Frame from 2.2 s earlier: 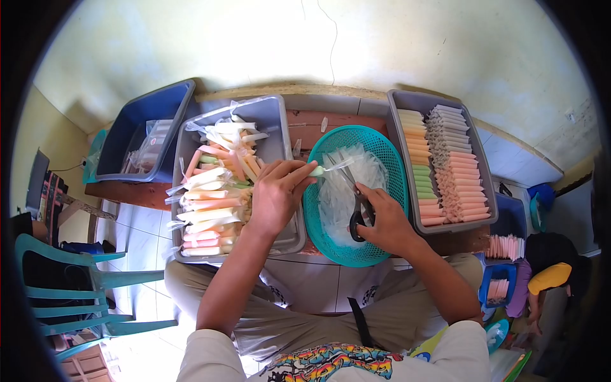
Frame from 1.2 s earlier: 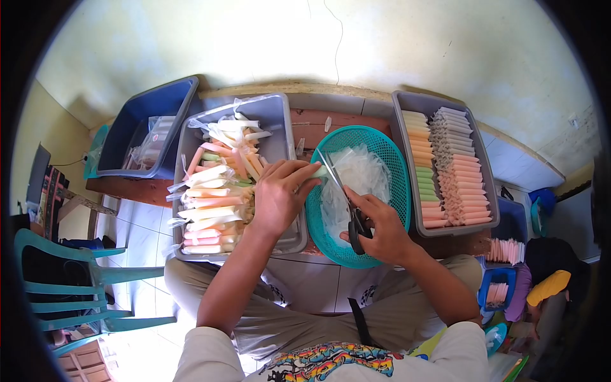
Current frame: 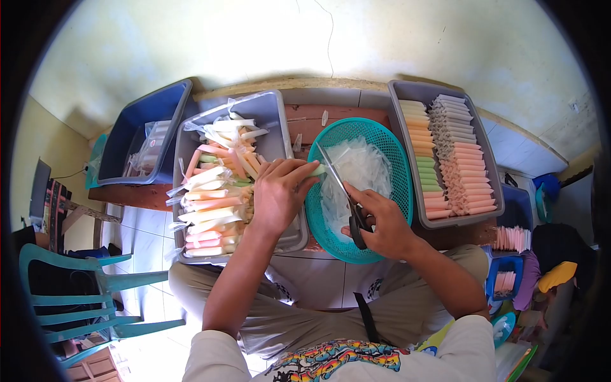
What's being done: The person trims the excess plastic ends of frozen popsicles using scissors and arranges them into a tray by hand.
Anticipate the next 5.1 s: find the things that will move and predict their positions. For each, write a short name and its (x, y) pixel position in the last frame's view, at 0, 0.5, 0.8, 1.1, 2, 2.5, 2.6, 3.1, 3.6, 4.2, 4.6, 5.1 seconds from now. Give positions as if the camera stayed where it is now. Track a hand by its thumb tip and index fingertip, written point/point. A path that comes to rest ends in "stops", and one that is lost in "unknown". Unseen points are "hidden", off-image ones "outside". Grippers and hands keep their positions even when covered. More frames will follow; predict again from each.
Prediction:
black-handled scissors: (349, 202) (350, 203) (351, 203) (353, 197) (355, 193) (353, 195) (352, 196) (363, 203) stops
green popsicle: (317, 170) (318, 172) (318, 172) (319, 172) (319, 176) (324, 179) (328, 180) (414, 163) (440, 159) (427, 167) (423, 171) (425, 173)
left hand: (315, 181)/(317, 163) (315, 182)/(317, 166) (315, 181)/(317, 167) (316, 181)/(317, 166) (320, 185)/(321, 169) (323, 188)/(324, 172) (328, 190)/(330, 172) (417, 171)/(414, 154) (429, 162)/(429, 148) (412, 170)/(414, 172) (411, 173)/(409, 176) (413, 171)/(407, 176)
right hand: (345, 231)/(345, 180) (342, 235)/(345, 183) (343, 232)/(346, 183) (343, 228)/(349, 179) (355, 220)/(355, 180) (353, 220)/(357, 185) (357, 215)/(362, 186) (417, 183)/(419, 164) (452, 169)/(453, 161) (436, 175)/(431, 176) (431, 179)/(428, 181) (432, 182)/(426, 181)

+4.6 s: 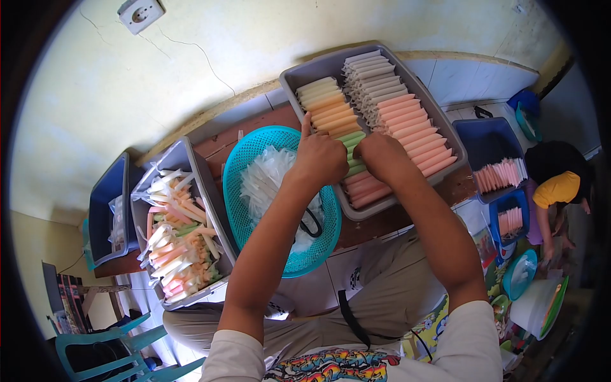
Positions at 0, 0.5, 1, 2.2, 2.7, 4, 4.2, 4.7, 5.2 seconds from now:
left hand: (332, 160)/(335, 163) (334, 157)/(333, 164) (336, 157)/(342, 151) (218, 212)/(209, 200) (161, 238)/(153, 230) (154, 223)/(156, 221) (156, 223)/(159, 221) (152, 220)/(146, 213) (155, 225)/(146, 215)
right hand: (364, 155)/(363, 158) (365, 159)/(360, 159) (362, 159)/(356, 147) (235, 217)/(216, 195) (171, 242)/(153, 225) (162, 220)/(162, 213) (163, 218)/(162, 213) (149, 211)/(146, 206) (147, 213)/(142, 208)

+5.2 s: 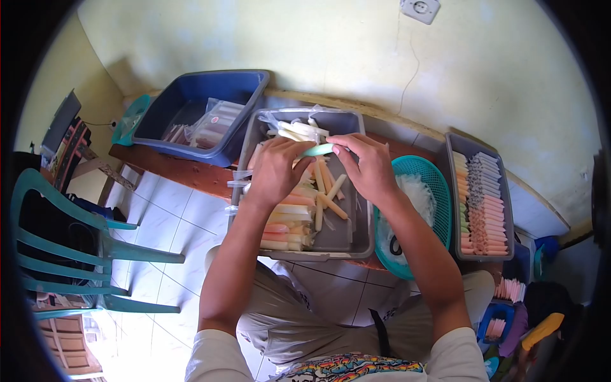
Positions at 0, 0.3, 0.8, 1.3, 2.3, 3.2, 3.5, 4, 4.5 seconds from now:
black-handled scissors: (394, 239) (394, 239) (394, 239) (394, 239) (405, 225) (422, 219) (419, 224) stops
green popsicle: (318, 150) (368, 181) (429, 205) (422, 207) (411, 192) (394, 178) (393, 180) (401, 190) (401, 191)
left hand: (310, 160)/(311, 145) (357, 189)/(366, 171) (414, 212)/(431, 197) (404, 212)/(422, 201) (399, 199)/(410, 185) (382, 186)/(391, 171) (379, 186)/(388, 172) (387, 195)/(398, 183) (387, 196)/(399, 184)
right hand: (337, 148)/(332, 138) (388, 181)/(382, 171) (440, 209)/(439, 198) (441, 211)/(442, 207) (401, 244)/(414, 217) (412, 246)/(425, 207) (410, 257)/(421, 214) (405, 256)/(420, 208) (405, 255)/(419, 210)

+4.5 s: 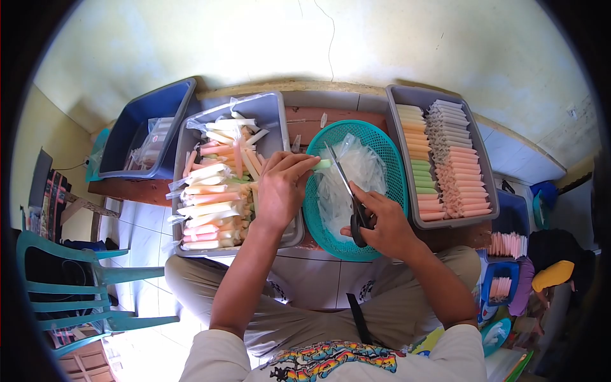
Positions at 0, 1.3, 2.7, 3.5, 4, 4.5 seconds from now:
black-handled scissors: (353, 199) (352, 206) (353, 195) (364, 213) stops
green popsicle: (321, 164) (322, 168) (325, 161) (335, 157) (431, 148) (428, 156)
left hand: (308, 173)/(316, 158) (309, 176)/(318, 161) (316, 174)/(321, 155) (331, 171)/(331, 138) (433, 152)/(425, 128) (423, 161)/(423, 151)
right hand: (342, 235)/(351, 181) (339, 236)/(350, 188) (341, 222)/(354, 183) (355, 210)/(360, 175) (438, 168)/(441, 151) (436, 161)/(436, 155)

